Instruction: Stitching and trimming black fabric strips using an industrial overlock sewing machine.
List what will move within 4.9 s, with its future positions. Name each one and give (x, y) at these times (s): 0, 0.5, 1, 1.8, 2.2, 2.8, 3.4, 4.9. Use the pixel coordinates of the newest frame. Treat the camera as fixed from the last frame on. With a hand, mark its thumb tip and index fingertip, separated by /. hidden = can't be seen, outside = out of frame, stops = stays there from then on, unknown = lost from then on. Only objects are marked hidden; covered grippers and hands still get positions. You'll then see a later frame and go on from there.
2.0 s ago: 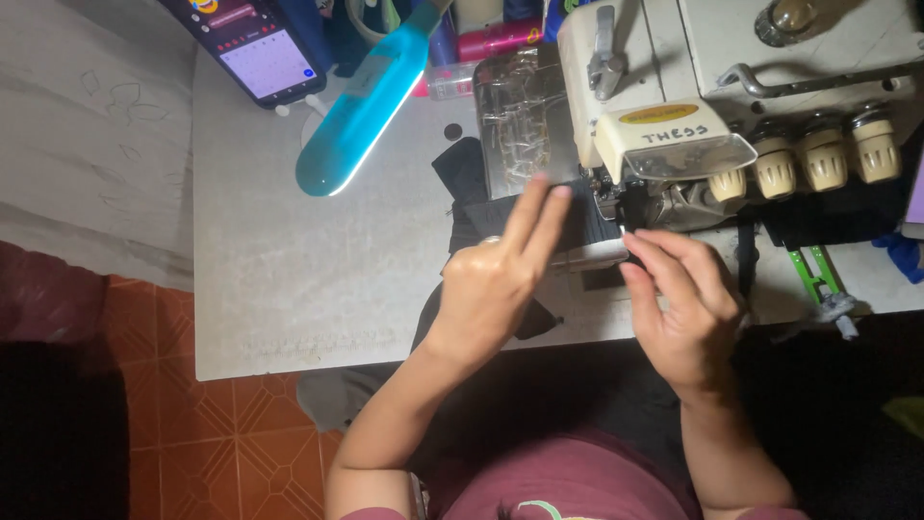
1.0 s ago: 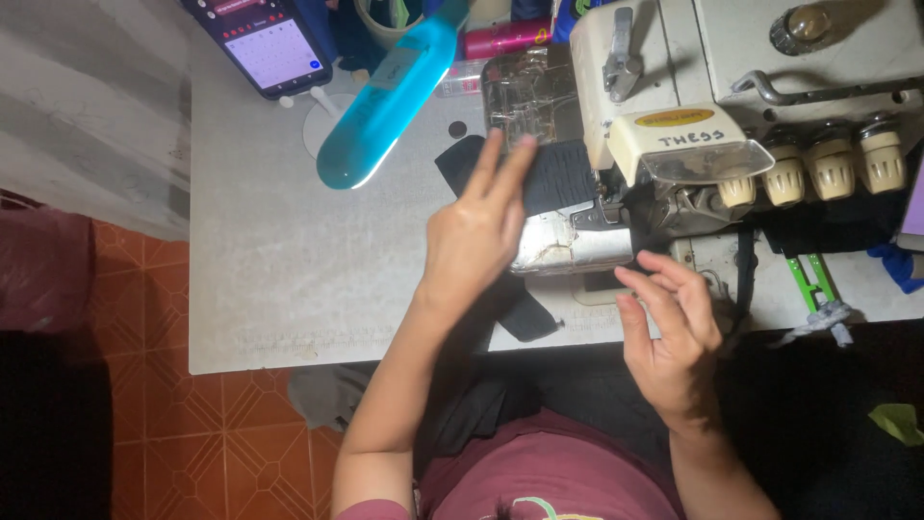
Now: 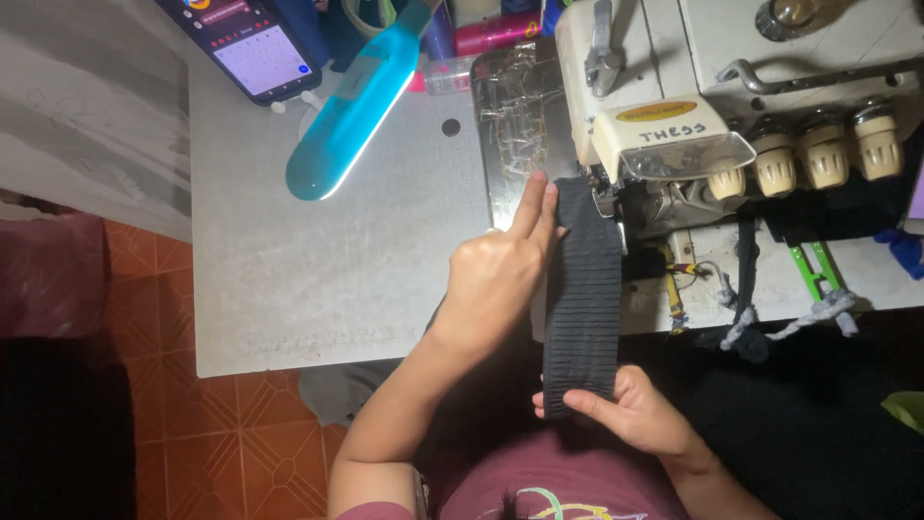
black ribbed fabric strip: (583, 318) (572, 325) (595, 350) (580, 310) (578, 302) (581, 288) (571, 220) (565, 204)
left hand: (563, 235)/(549, 188) (539, 246)/(556, 194) (579, 248)/(559, 203) (543, 270)/(571, 239) (525, 286)/(577, 245) (520, 293)/(575, 244) (527, 288)/(583, 251) (568, 293)/(583, 259)
right hand: (563, 399)/(541, 395) (555, 414)/(535, 418) (577, 479)/(558, 473) (564, 461)/(540, 445) (561, 456)/(532, 437) (552, 427)/(524, 423) (555, 415)/(536, 399) (573, 365)/(592, 313)

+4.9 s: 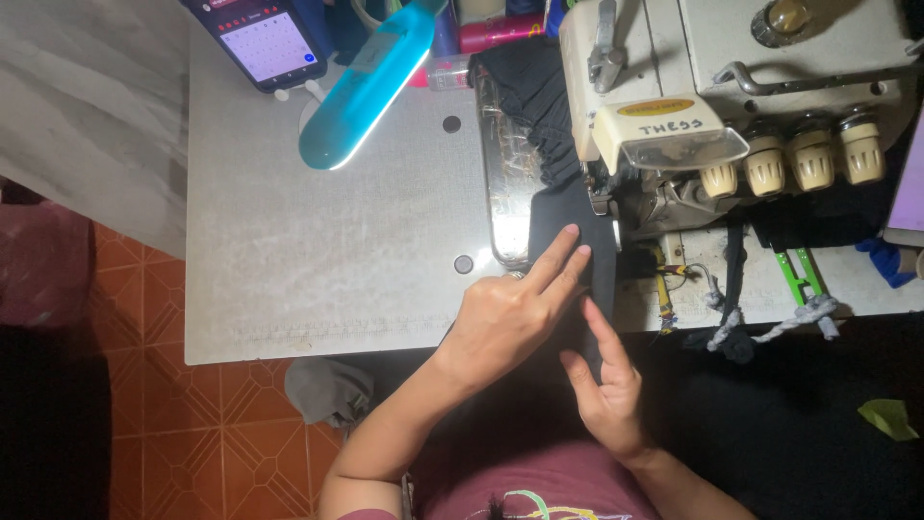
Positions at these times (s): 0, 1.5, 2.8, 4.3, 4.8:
black ribbed fabric strip: (566, 195) (530, 120) stops
black ribbed fabric strip: hidden hidden (469, 388) (471, 396) (568, 298)
left hand: (566, 283)/(582, 249) (457, 199)/(483, 167) (421, 395)/(418, 364) (428, 392)/(421, 380) (561, 235)/(567, 213)
right hand: (568, 356)/(588, 305) (485, 341)/(489, 297) (535, 356)/(518, 347) (566, 387)/(548, 395) (546, 349)/(538, 370)

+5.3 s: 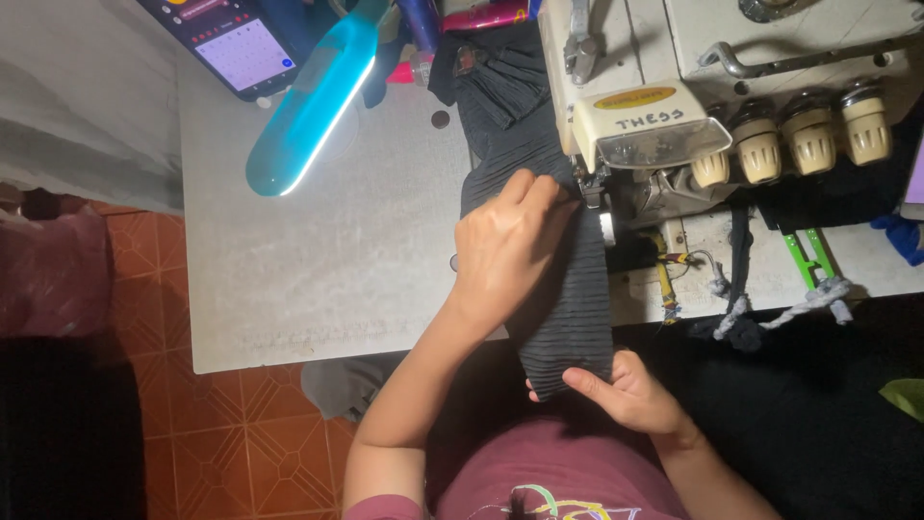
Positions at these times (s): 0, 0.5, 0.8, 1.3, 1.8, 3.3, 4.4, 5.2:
black ribbed fabric strip: (567, 303) (566, 313) (566, 316) (563, 309) (572, 304) (570, 241) (563, 217) (553, 195)
left hand: (570, 204)/(543, 213) (572, 217)/(546, 226) (573, 207)/(550, 210) (567, 185)/(545, 191) (584, 263)/(579, 229) (578, 293)/(589, 271) (558, 289)/(583, 272) (566, 283)/(581, 262)
right hand: (561, 375)/(539, 391) (558, 391)/(538, 409) (559, 398)/(539, 410) (562, 389)/(540, 402) (561, 368)/(533, 371) (567, 383)/(575, 332) (572, 373)/(584, 325) (572, 329)/(586, 277)

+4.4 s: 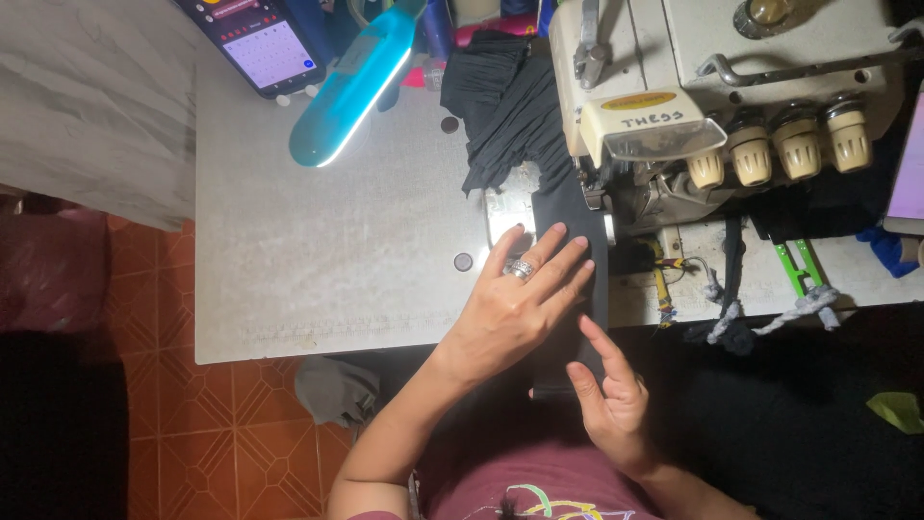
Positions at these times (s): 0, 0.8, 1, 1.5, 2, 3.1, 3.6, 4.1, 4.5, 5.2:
black ribbed fabric strip: (570, 217) (562, 195) (552, 173) (555, 201) (545, 155) (509, 192) (484, 188) (484, 202) (467, 159) (578, 276)
left hand: (565, 283)/(589, 267) (572, 277)/(587, 258) (582, 286)/(588, 244) (578, 270)/(563, 193) (572, 212)/(534, 130) (475, 190)/(458, 203) (545, 253)/(561, 206) (570, 271)/(589, 222) (537, 204)/(557, 154) (553, 405)/(554, 335)
right hand: (574, 369)/(586, 322) (576, 325)/(590, 275) (577, 309)/(592, 262) (583, 290)/(587, 241) (580, 272)/(579, 228) (564, 338)/(550, 316) (582, 331)/(569, 313) (604, 253)/(605, 227) (618, 276)/(620, 250) (587, 312)/(569, 289)

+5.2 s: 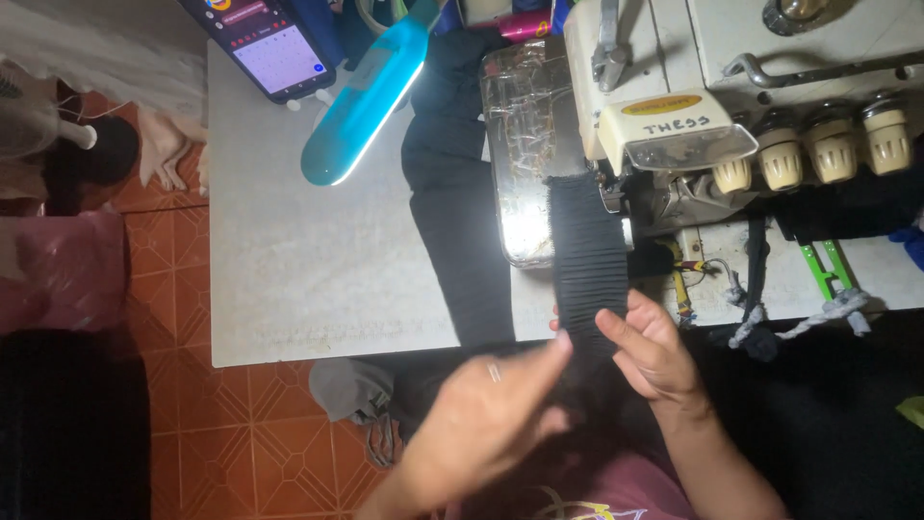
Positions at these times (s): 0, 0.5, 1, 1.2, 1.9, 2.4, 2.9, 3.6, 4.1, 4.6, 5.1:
black ribbed fabric strip: (591, 282) (597, 293) (590, 279) (592, 272) (591, 258) (592, 250) (591, 243) (594, 230) (591, 224) (577, 183) (570, 169)
left hand: (565, 415)/(566, 345) (589, 292)/(578, 233) (587, 302)/(578, 246) (589, 303)/(581, 245) (586, 299)/(576, 241) (585, 299)/(576, 240) (584, 297)/(575, 238) (583, 295)/(575, 238) (581, 293)/(573, 235) (578, 291)/(576, 235) (582, 285)/(574, 233)
right hand: (599, 319)/(581, 295) (583, 376)/(559, 380) (566, 389)/(544, 393) (571, 388)/(551, 381) (566, 398)/(544, 389) (571, 395)/(548, 389) (567, 397)/(547, 386) (577, 390)/(573, 386) (569, 386)/(554, 400) (563, 393)/(540, 385) (565, 390)/(544, 381)

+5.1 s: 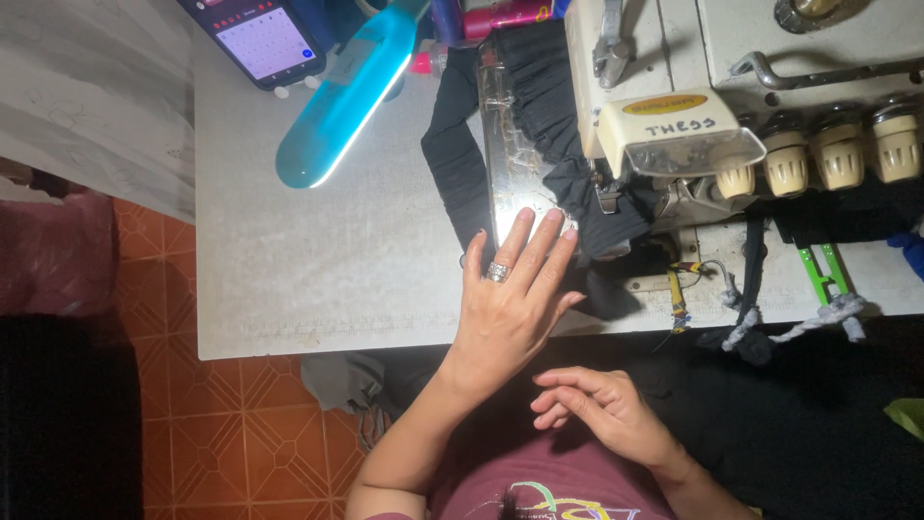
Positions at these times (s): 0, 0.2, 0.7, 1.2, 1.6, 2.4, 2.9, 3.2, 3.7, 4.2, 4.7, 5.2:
black ribbed fabric strip: (570, 166) (569, 163) (564, 152) (565, 162) (564, 162) (565, 157) (552, 135) (544, 123) (505, 148) (491, 167) (482, 188) (471, 198)
green thread snips: (822, 270) (822, 270) (822, 270) (822, 270) (822, 270) (822, 270) (822, 270) (822, 270) (805, 277) (788, 339) (610, 285) (598, 250)
left hand: (578, 287)/(572, 233) (599, 276)/(566, 230) (597, 239)/(580, 199) (542, 228)/(550, 167) (539, 219)/(549, 163) (555, 186)/(550, 129) (540, 162)/(547, 97) (515, 145)/(519, 78) (488, 211)/(483, 163) (450, 248)/(457, 249) (471, 287)/(469, 300) (457, 303)/(453, 319)
right hand: (558, 392)/(537, 382) (557, 390)/(535, 384) (596, 363)/(577, 355) (625, 291)/(625, 268) (568, 290)/(586, 253) (551, 303)/(576, 263) (558, 302)/(588, 257) (595, 305)/(629, 270) (793, 277)/(829, 273) (794, 343)/(790, 333) (619, 272)/(629, 242) (611, 242)/(626, 215)

